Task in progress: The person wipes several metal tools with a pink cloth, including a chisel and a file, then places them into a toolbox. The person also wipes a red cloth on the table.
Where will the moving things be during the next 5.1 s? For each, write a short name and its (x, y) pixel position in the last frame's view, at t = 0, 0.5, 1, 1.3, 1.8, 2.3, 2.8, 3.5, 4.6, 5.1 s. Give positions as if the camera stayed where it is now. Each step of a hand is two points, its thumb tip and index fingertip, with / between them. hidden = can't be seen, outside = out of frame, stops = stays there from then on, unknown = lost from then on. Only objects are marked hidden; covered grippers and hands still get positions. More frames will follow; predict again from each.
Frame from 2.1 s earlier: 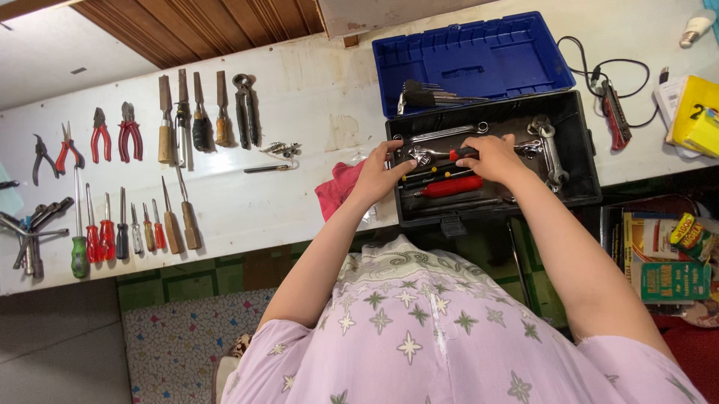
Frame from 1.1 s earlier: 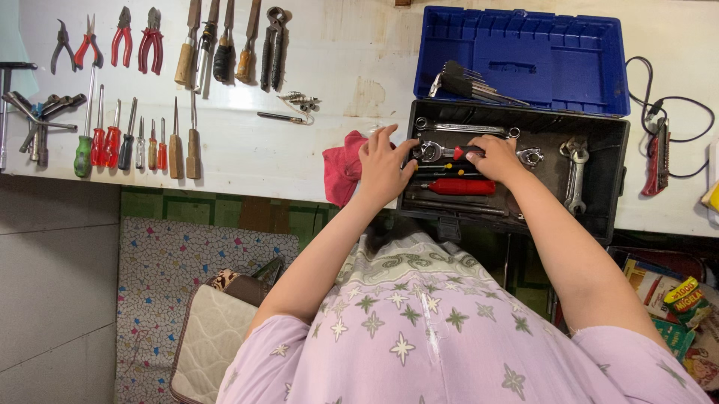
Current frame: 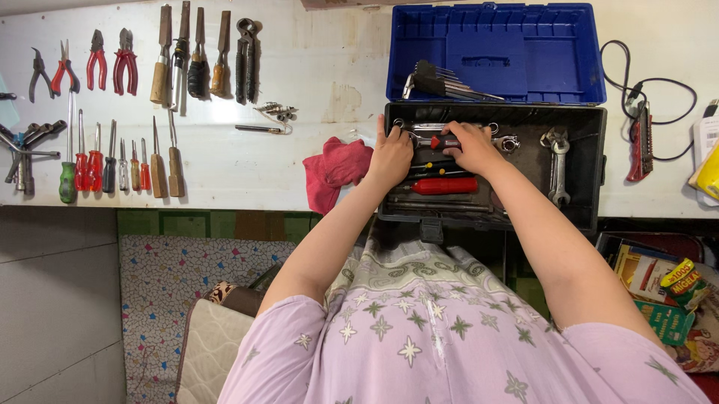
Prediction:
left hand: (404, 152)/(402, 145) (406, 150)/(406, 148) (417, 181)/(423, 176) (416, 183)/(423, 177) (413, 201)/(425, 189) (452, 203)/(471, 172) (457, 207)/(469, 175) (480, 206)/(491, 174) (305, 184)/(291, 149) (225, 189)/(204, 170)
right hand: (446, 153)/(445, 135) (450, 158)/(447, 140) (463, 193)/(456, 173) (462, 198)/(454, 181) (465, 214)/(454, 197) (521, 221)/(519, 207) (546, 205)/(554, 184) (565, 181)/(570, 155) (323, 209)/(316, 171) (250, 213)/(238, 180)

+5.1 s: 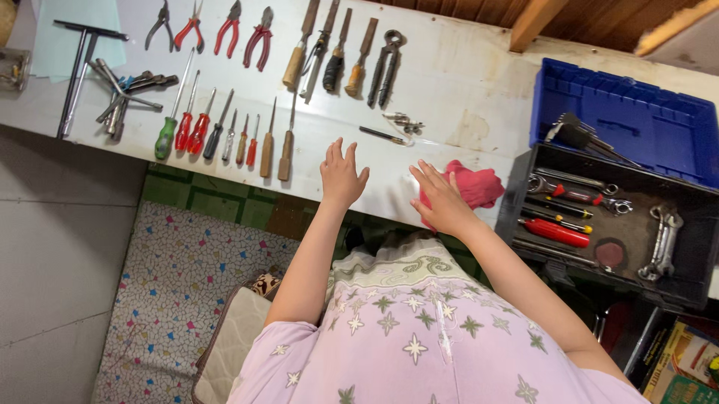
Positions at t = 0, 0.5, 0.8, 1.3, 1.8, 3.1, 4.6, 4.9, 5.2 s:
pink cloth: (472, 189) (472, 189) (472, 189) (472, 189) (495, 194) (541, 237) (501, 266) (547, 259) (540, 262)
long file with wooden handle: (289, 141) (315, 130) (316, 131) (356, 140) (435, 167) (520, 196) (495, 200) (490, 203) (487, 189)
left hand: (366, 170)/(353, 144) (324, 159)/(316, 136) (317, 158)/(313, 131) (349, 167)/(346, 139) (427, 193)/(432, 169) (496, 228)/(507, 208) (504, 202)/(508, 207) (503, 221)/(499, 202) (495, 186)/(492, 169)
right hand: (412, 203)/(412, 167) (385, 189)/(385, 158) (391, 191)/(393, 162) (434, 203)/(451, 165) (484, 200)/(507, 177) (545, 259)/(548, 225) (489, 261)/(513, 238) (556, 253)/(559, 244) (510, 271)/(567, 254)

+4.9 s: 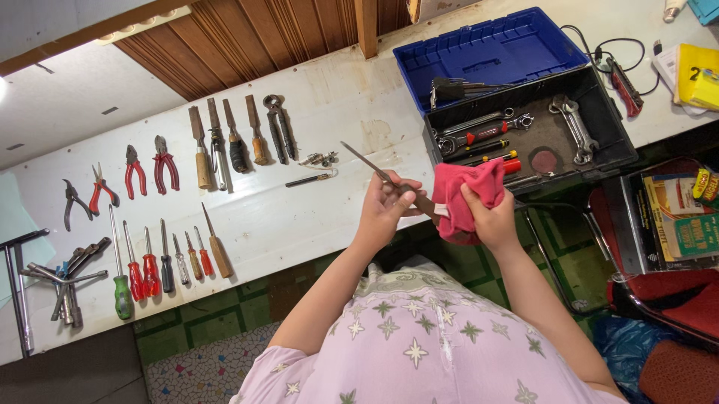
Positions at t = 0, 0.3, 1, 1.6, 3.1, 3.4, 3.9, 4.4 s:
pink cloth: (465, 196) (450, 204) (470, 191) (436, 214) (426, 225) (433, 221) (480, 183) (487, 188)
long file with wooden handle: (397, 186) (389, 177) (380, 173) (406, 182) (402, 174) (403, 174) (438, 189) (434, 205)
left hand: (410, 193)/(398, 181) (386, 173)/(378, 162) (392, 180)/(383, 150) (427, 195)/(425, 188) (413, 195)/(414, 176) (420, 193)/(422, 184) (431, 208)/(433, 188) (429, 221)/(432, 201)
right hand: (464, 188)/(464, 179) (434, 226)/(460, 186) (483, 178)/(468, 166) (426, 217)/(438, 200) (414, 232)/(423, 211) (427, 213)/(432, 206) (546, 178)/(486, 147) (486, 177)/(491, 159)

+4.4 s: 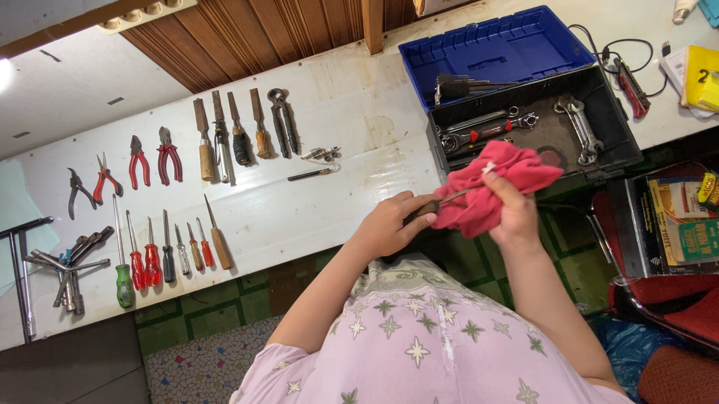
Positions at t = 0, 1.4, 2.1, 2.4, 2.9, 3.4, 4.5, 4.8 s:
pink cloth: (492, 187) (486, 175) (469, 184) (514, 166) (460, 191) (528, 165) (481, 176) (443, 196)
long file with wooden handle: (438, 203) (448, 202) (451, 202) (449, 203) (455, 195) (438, 195) (424, 173) (453, 182)
left hand: (432, 219)/(436, 199) (439, 215)/(442, 202) (439, 216)/(432, 204) (436, 218)/(429, 205) (439, 215)/(431, 202) (420, 213)/(414, 202) (415, 200)/(409, 189) (425, 191)/(440, 194)
right hand: (491, 177)/(497, 158) (479, 172)/(473, 158) (472, 185)/(472, 158) (527, 158)/(526, 133) (472, 208)/(468, 162) (567, 155)/(546, 136) (505, 177)/(496, 143) (434, 224)/(442, 174)

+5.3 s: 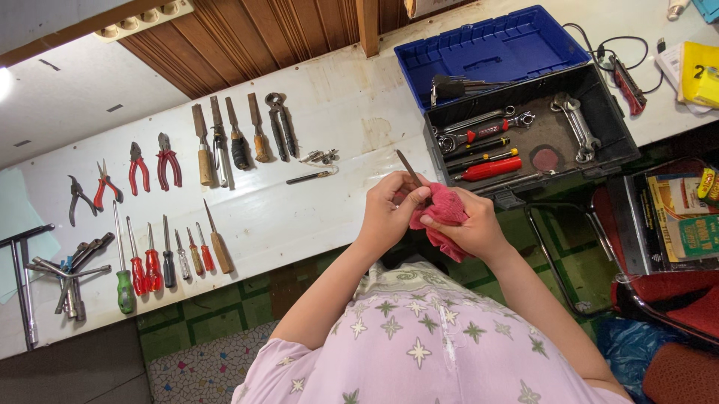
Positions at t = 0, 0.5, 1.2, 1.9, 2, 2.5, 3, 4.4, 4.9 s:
pink cloth: (442, 215) (438, 217) (447, 218) (444, 209) (446, 207) (476, 192) (441, 211) (461, 181) (465, 173)
long file with wooden handle: (418, 184) (441, 197) (410, 193) (394, 183) (397, 181) (387, 178) (400, 180) (401, 172) (461, 189)
left hand: (427, 189)/(424, 186) (431, 212)/(441, 203) (406, 182)/(409, 182) (366, 167)/(368, 163) (367, 164)/(369, 159) (380, 173)/(357, 146) (412, 196)/(390, 155) (403, 185)/(407, 168) (447, 205)/(453, 190)
right hand: (427, 221)/(433, 198) (423, 234)/(425, 199) (445, 248)/(443, 190) (444, 231)/(456, 185) (443, 221)/(454, 184) (463, 204)/(478, 161) (426, 230)/(430, 189) (501, 168)/(486, 145) (494, 193)/(483, 162)

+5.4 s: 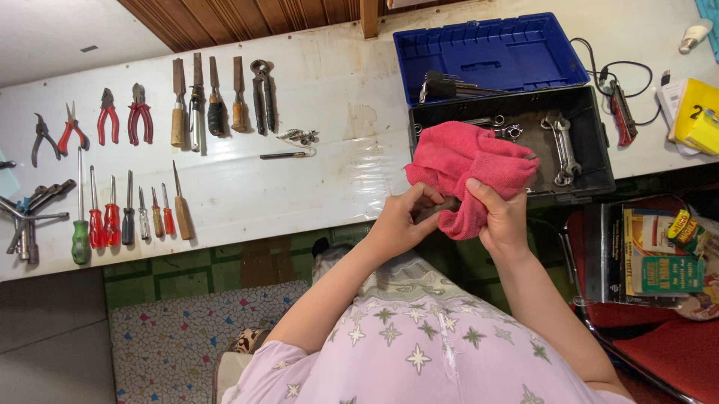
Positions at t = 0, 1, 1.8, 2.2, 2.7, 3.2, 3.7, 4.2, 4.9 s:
pink cloth: (470, 172) (428, 172) (408, 156) (387, 177) (417, 178) (390, 194) (448, 177) (398, 199) (357, 209)
long file with wooden handle: (452, 203) (392, 194) (362, 182) (369, 179) (372, 198) (371, 216) (385, 209) (373, 209) (375, 183)
left hand: (444, 214)/(437, 201) (373, 212)/(378, 194) (344, 200)/(348, 184) (351, 197)/(351, 183) (353, 215)/(357, 200) (371, 226)/(372, 209) (365, 230)/(367, 209) (366, 228)/(370, 199) (364, 210)/(367, 190)
right hand: (474, 181)/(483, 158) (438, 172)/(446, 150) (421, 155)/(430, 136) (390, 182)/(398, 157) (436, 172)/(438, 156) (397, 196)/(403, 175) (470, 173)/(473, 158) (408, 189)/(409, 176) (358, 240)/(357, 195)

